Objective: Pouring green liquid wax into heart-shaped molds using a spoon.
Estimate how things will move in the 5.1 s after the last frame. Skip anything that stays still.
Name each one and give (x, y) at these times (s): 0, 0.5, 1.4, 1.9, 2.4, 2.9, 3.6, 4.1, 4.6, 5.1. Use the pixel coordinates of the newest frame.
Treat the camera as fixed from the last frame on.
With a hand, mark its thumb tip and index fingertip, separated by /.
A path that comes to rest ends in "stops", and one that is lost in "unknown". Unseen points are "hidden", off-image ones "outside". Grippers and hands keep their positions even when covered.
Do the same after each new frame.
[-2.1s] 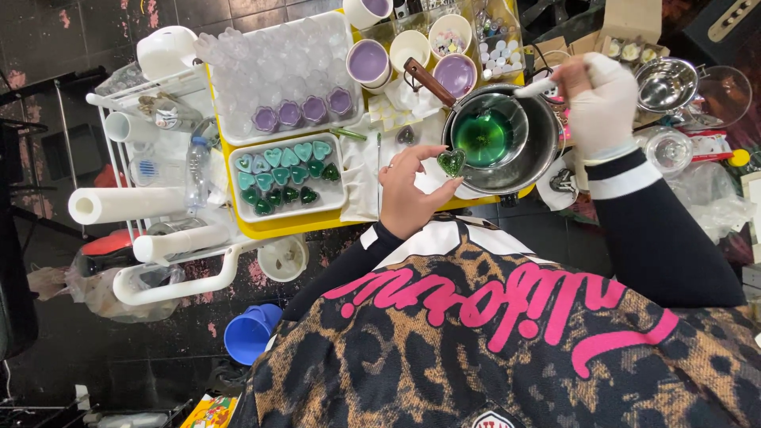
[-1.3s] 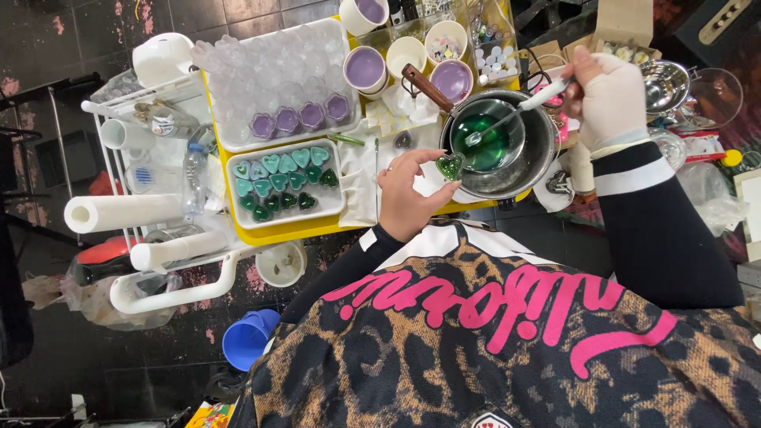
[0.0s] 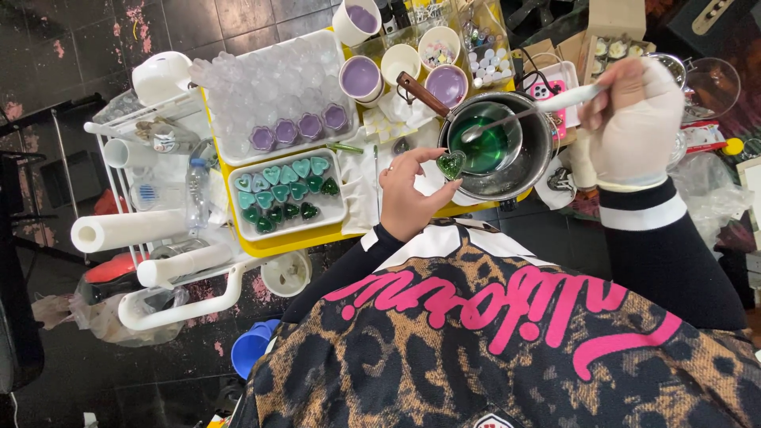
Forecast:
long metal spoon with white handle: (537, 108) (517, 102) (535, 107) (516, 127) (528, 118) (505, 125) (536, 99) (511, 101) (510, 119) (531, 108)
right hand: (633, 65)/(605, 96) (560, 73)/(550, 89) (610, 44)/(588, 79) (595, 81)/(573, 108) (627, 80)/(594, 106) (577, 77)/(556, 99) (626, 50)/(605, 79) (557, 67)/(547, 84) (559, 62)/(547, 88) (606, 41)/(588, 73)

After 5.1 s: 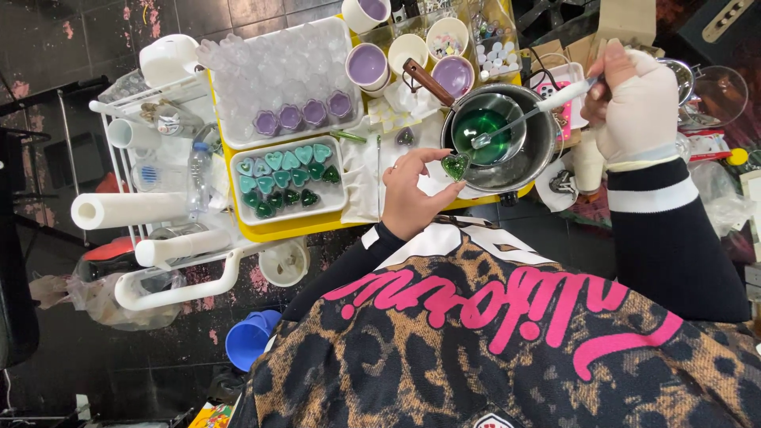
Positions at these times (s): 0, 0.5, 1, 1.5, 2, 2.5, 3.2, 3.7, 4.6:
long metal spoon with white handle: (540, 108) (525, 125) (545, 108) (525, 99) (527, 118) (540, 118) (533, 131) (539, 98) (528, 118)
right hand: (620, 42)/(600, 74) (606, 71)/(582, 103) (643, 72)/(610, 94) (576, 66)/(562, 83) (587, 66)/(571, 92) (625, 60)/(601, 90) (625, 99)/(594, 119) (604, 69)/(589, 87) (587, 65)/(572, 90)

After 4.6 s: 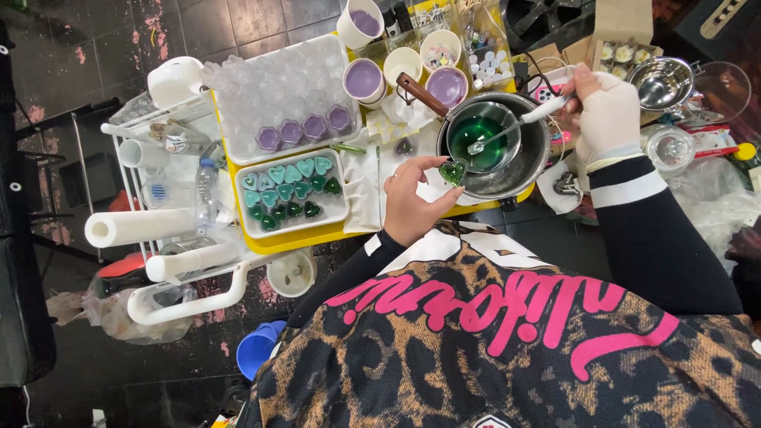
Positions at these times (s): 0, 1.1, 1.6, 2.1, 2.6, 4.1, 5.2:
long metal spoon with white handle: (526, 119) (522, 136) (531, 98) (510, 123) (518, 117) (510, 136) (512, 119)
right hand: (583, 65)/(569, 90) (609, 102)/(583, 123) (601, 60)/(581, 82) (555, 75)/(544, 96) (577, 65)/(563, 89) (599, 103)/(573, 120) (594, 71)/(569, 98)

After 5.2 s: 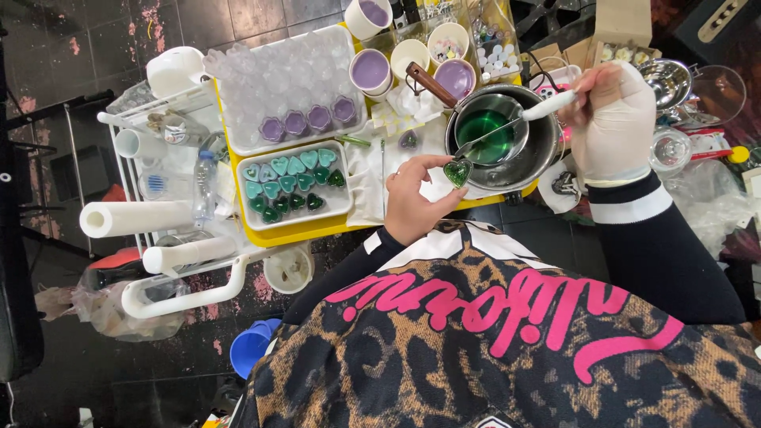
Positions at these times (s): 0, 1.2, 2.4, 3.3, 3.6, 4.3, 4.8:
right hand: (613, 69)/(585, 95) (612, 73)/(587, 104) (567, 63)/(556, 82) (612, 43)/(592, 78) (606, 59)/(582, 94) (624, 77)/(596, 106) (599, 69)/(576, 101)

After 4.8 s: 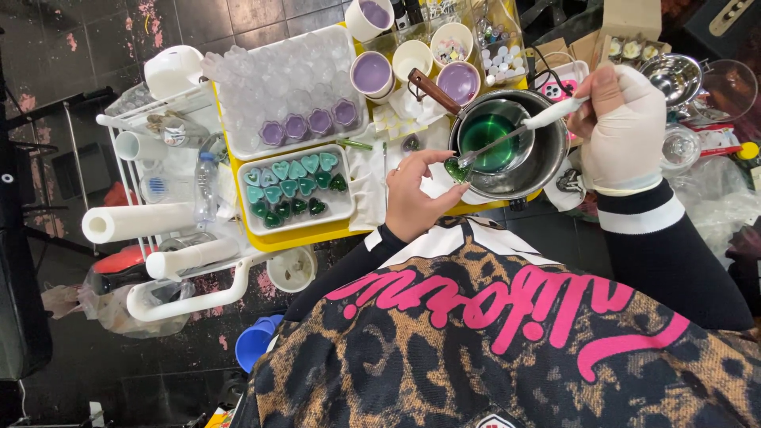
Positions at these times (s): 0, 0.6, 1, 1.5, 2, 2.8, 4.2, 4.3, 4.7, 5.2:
long metal spoon with white handle: (528, 125) (538, 101) (527, 116) (535, 113) (546, 112) (541, 118) (549, 105) (553, 105) (553, 125) (543, 132)
left hand: (464, 189)/(448, 157) (461, 188)/(447, 156) (461, 189)/(446, 157) (462, 187)/(445, 156) (465, 190)/(451, 160) (465, 191)/(451, 160) (465, 191)/(451, 160) (467, 191)/(453, 160) stops
right hand: (608, 68)/(584, 100) (602, 71)/(586, 89) (575, 63)/(561, 89) (595, 56)/(579, 84) (627, 46)/(604, 84) (636, 75)/(605, 100) (622, 53)/(603, 77) (633, 49)/(611, 77) (638, 65)/(612, 98) (639, 99)/(609, 125)

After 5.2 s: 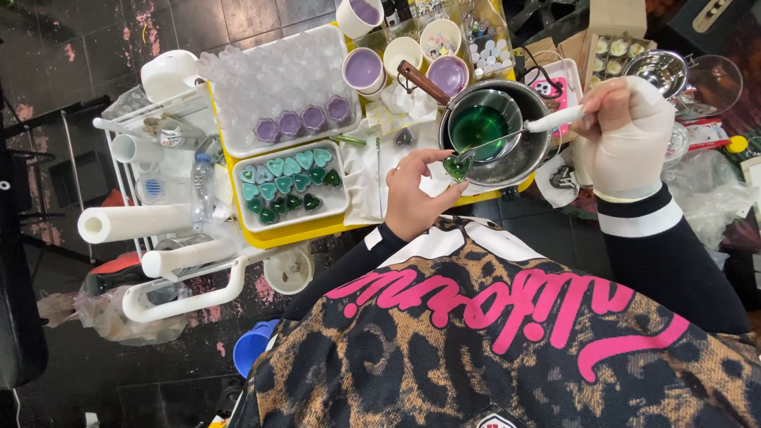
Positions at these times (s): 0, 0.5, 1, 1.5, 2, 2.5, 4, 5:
long metal spoon with white handle: (529, 127) (529, 85) (515, 110) (525, 101) (527, 111) (517, 122) (527, 103) (515, 122)
clear heart-shaped mold with green wax: (457, 166) (450, 169) (447, 169) stops
right hand: (621, 93)/(594, 118) (587, 50)/(574, 68) (562, 54)/(550, 80) (590, 48)/(573, 75) (608, 48)/(586, 81) (598, 83)/(577, 108) (593, 44)/(576, 75) (605, 79)/(579, 107)

